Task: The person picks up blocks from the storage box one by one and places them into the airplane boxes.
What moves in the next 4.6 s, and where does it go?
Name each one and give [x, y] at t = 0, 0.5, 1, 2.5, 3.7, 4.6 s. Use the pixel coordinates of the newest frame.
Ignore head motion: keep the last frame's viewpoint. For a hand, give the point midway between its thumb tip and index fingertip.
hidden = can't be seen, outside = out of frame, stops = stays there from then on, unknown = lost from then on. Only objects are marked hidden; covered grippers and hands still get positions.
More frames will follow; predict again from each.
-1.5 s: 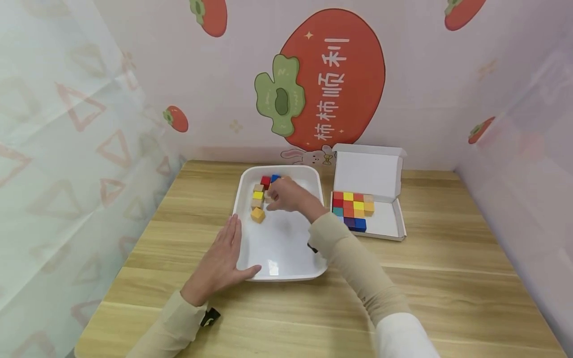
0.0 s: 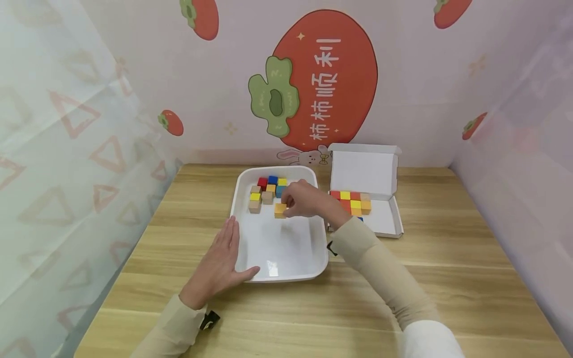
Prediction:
orange block: [280, 210] [325, 208] [364, 210] [366, 214] stops
right hand: [281, 213] [328, 212] [367, 212] [353, 204] [282, 189] [280, 192]

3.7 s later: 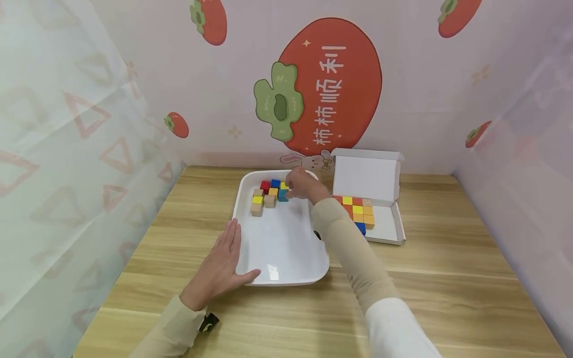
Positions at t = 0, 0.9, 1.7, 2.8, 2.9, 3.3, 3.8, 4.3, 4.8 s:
teal block: [283, 196] [282, 196] [291, 189] [374, 224] [374, 225] [370, 228] stops
right hand: [285, 192] [282, 196] [292, 192] [378, 227] [378, 228] [374, 230] [374, 229] [349, 202] [299, 183]

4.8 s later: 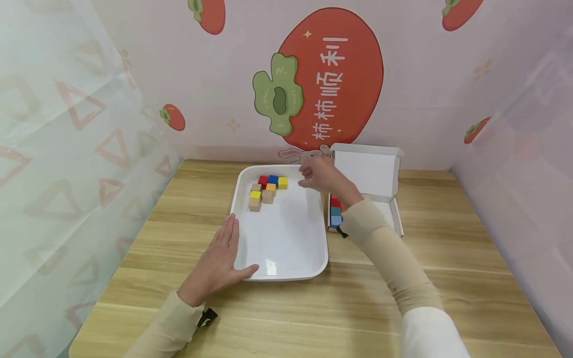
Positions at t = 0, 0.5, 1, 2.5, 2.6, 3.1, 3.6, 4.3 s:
yellow block: [282, 183] [282, 183] [282, 181] [377, 186] [379, 189] [377, 199] [376, 200] hidden
right hand: [299, 179] [284, 177] [283, 183] [378, 190] [381, 193] [380, 201] [378, 198] [311, 174]

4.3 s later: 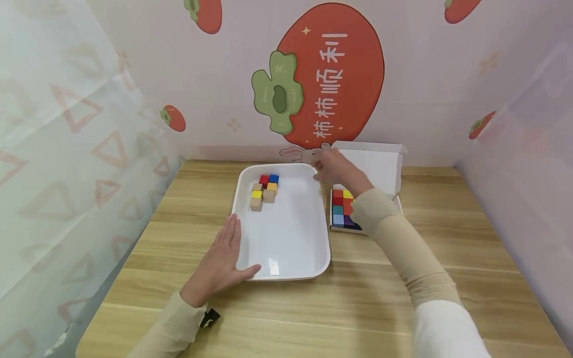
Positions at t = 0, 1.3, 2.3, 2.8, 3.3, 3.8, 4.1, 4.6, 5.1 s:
dark blue block: [274, 179] [274, 180] [338, 182] [384, 199] [382, 207] stops
right hand: [312, 173] [275, 184] [341, 183] [390, 201] [387, 208] [383, 206] [369, 193] [313, 174] [278, 183]

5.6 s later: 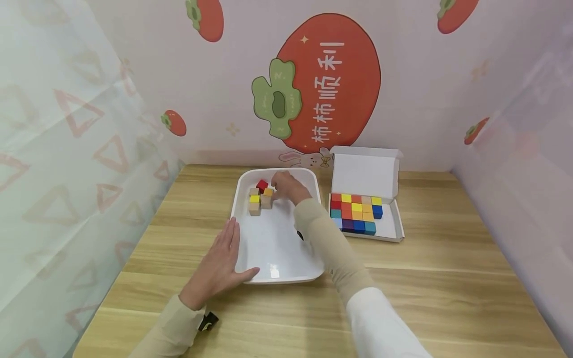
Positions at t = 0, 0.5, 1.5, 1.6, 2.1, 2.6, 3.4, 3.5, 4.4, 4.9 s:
orange block: [269, 192] [270, 191] [313, 184] [324, 184] [366, 196] [381, 211] [379, 216] stops
right hand: [270, 193] [269, 195] [313, 185] [322, 187] [367, 198] [384, 212] [380, 219] [380, 219] [332, 200] [288, 195]

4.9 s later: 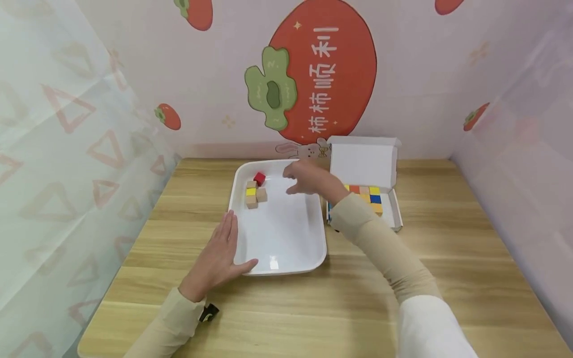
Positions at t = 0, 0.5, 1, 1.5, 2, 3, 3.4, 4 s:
plain wooden block: [261, 195] [261, 195] [261, 194] [261, 190] [275, 182] [365, 196] [382, 208] [381, 216]
right hand: [284, 187] [263, 192] [259, 196] [261, 193] [274, 186] [368, 200] [384, 212] [384, 218]

